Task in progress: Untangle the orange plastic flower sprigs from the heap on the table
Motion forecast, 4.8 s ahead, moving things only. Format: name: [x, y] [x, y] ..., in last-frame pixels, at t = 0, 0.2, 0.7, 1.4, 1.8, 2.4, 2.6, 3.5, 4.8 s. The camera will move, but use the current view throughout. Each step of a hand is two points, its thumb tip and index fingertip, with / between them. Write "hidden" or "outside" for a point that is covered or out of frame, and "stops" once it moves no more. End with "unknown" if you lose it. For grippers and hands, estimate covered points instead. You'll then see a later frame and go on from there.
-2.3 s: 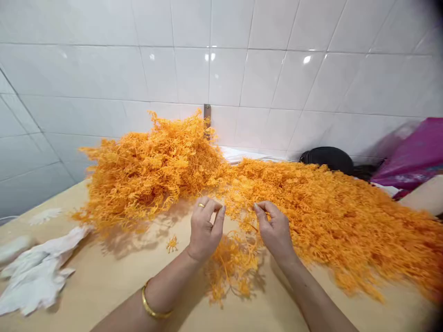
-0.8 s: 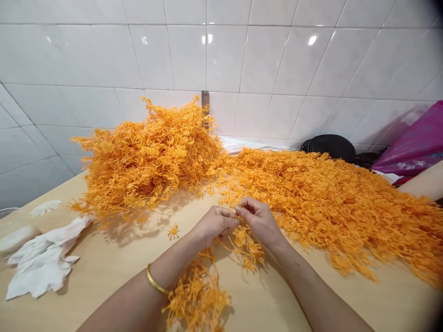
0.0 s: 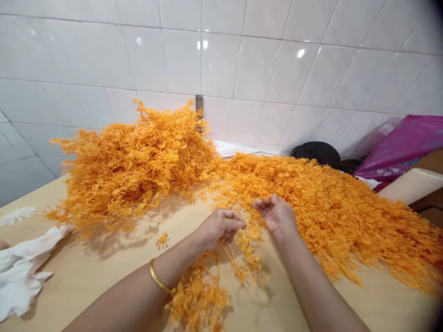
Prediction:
orange plastic flower sprig: [206, 288] [207, 275] [201, 278] [186, 296] [179, 301] [187, 289] [184, 295] [184, 295] [186, 298]
left hand: [245, 216]/[240, 217] [232, 205]/[228, 206] [233, 214]/[230, 218] [236, 225]/[234, 222] [231, 223]/[228, 225] [222, 211]/[218, 216] [225, 214]/[217, 219] [222, 209]/[214, 218] [227, 211]/[219, 224]
right hand: [266, 192]/[268, 199] [263, 193]/[265, 191] [238, 203]/[237, 207] [232, 207]/[234, 214] unknown

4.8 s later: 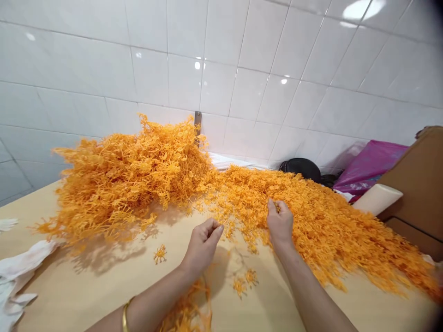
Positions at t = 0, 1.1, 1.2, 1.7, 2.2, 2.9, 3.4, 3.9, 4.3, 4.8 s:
orange plastic flower sprig: [190, 309] [176, 280] [197, 268] [188, 287] [187, 291] [195, 282] [201, 284] [214, 282] [191, 299] [212, 279]
left hand: [227, 221]/[219, 233] [192, 197]/[189, 204] [206, 199]/[204, 207] [221, 209]/[220, 210] [209, 207]/[204, 207] [211, 209]/[219, 215] [216, 214]/[218, 214] [214, 212]/[216, 213] [210, 212]/[211, 215] [210, 214]/[210, 216]
right hand: [264, 200]/[263, 209] [235, 229]/[234, 217] [246, 217]/[245, 211] [249, 202]/[247, 197] [252, 215]/[249, 217] [220, 225]/[211, 227] [223, 218]/[215, 223] [223, 220]/[221, 229] [226, 219]/[226, 233] [224, 231]/[217, 231]

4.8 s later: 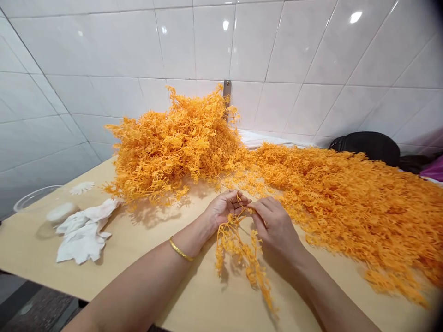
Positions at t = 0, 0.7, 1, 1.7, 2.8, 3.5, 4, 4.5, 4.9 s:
orange plastic flower sprig: [241, 254] [238, 261] [238, 260] [259, 247] [250, 238] [260, 227] [248, 235] [253, 219] [245, 223]
left hand: [239, 193]/[240, 195] [243, 192]/[247, 196] [244, 191]/[248, 195] [260, 212]/[257, 209] [253, 208]/[249, 208] [252, 201]/[248, 202] [262, 215]/[258, 224] [251, 200]/[245, 203] [254, 202]/[246, 205]
right hand: [255, 211]/[247, 210] [238, 225]/[233, 223] [239, 225]/[241, 227] [262, 200]/[262, 205] unknown

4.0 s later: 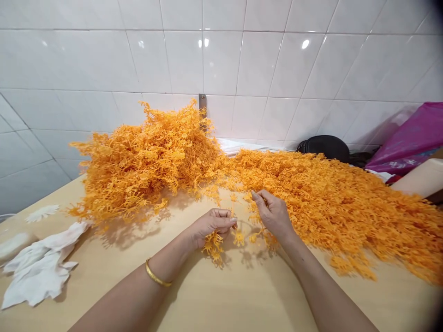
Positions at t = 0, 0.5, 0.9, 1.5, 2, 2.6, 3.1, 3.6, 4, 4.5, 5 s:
orange plastic flower sprig: [225, 240] [230, 224] [223, 229] [221, 225] [215, 225] [229, 216] [238, 222] [222, 219] [230, 222] [231, 234] [227, 229]
left hand: [237, 219]/[234, 228] [228, 205]/[223, 209] [230, 207]/[224, 211] [224, 200]/[217, 207] [218, 200]/[214, 208] [229, 197]/[229, 206] [236, 198]/[232, 204] [222, 195]/[222, 197] [233, 200]/[235, 199] [242, 213]/[238, 217] [239, 207]/[235, 211]
right hand: [254, 196]/[255, 206] [241, 204]/[245, 212] [230, 217]/[237, 227] [245, 212]/[262, 227] [242, 208]/[243, 202] [242, 206]/[243, 209] [236, 208]/[239, 212] [240, 204]/[243, 215] [238, 205]/[238, 212] [235, 207]/[234, 213] [253, 195]/[252, 204]

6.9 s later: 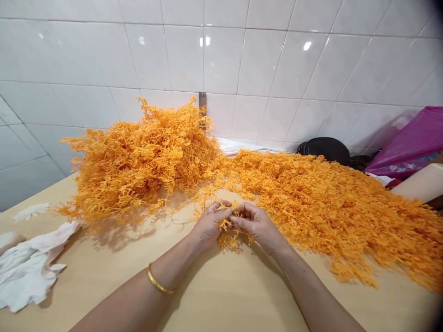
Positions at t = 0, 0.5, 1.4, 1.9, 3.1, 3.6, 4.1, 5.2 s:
orange plastic flower sprig: [230, 230] [242, 214] [232, 229] [224, 229] [233, 234] [229, 232] [225, 227] [231, 232]
left hand: [234, 208]/[230, 206] [219, 196]/[229, 204] [239, 220]/[234, 221] [241, 221]/[239, 220] [236, 213]/[235, 215] [240, 213]/[234, 219] [236, 212]/[230, 216] [236, 217]/[232, 211]
right hand: [233, 217]/[234, 214] [254, 197]/[257, 204] [234, 210]/[238, 219] unknown

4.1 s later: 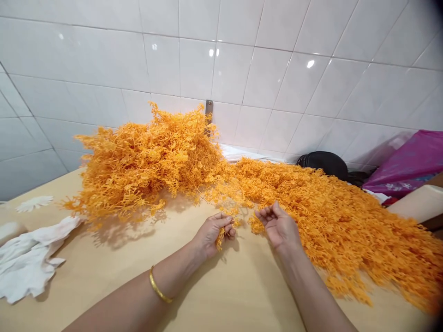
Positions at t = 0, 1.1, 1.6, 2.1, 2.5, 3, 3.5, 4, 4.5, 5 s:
orange plastic flower sprig: [224, 232] [229, 238] [214, 237] [217, 229] [213, 230] [224, 221] [233, 217] [232, 221] [239, 221] [235, 221]
small orange plastic floret: hidden [248, 240] [235, 269] stops
left hand: [235, 218]/[229, 222] [235, 223]/[231, 216] [236, 213]/[230, 217] [224, 207]/[221, 211] [221, 203]/[225, 208] [223, 205]/[222, 208] [233, 216]/[234, 211] [231, 213]/[229, 221] [241, 219]/[237, 231] [232, 211]/[228, 220]

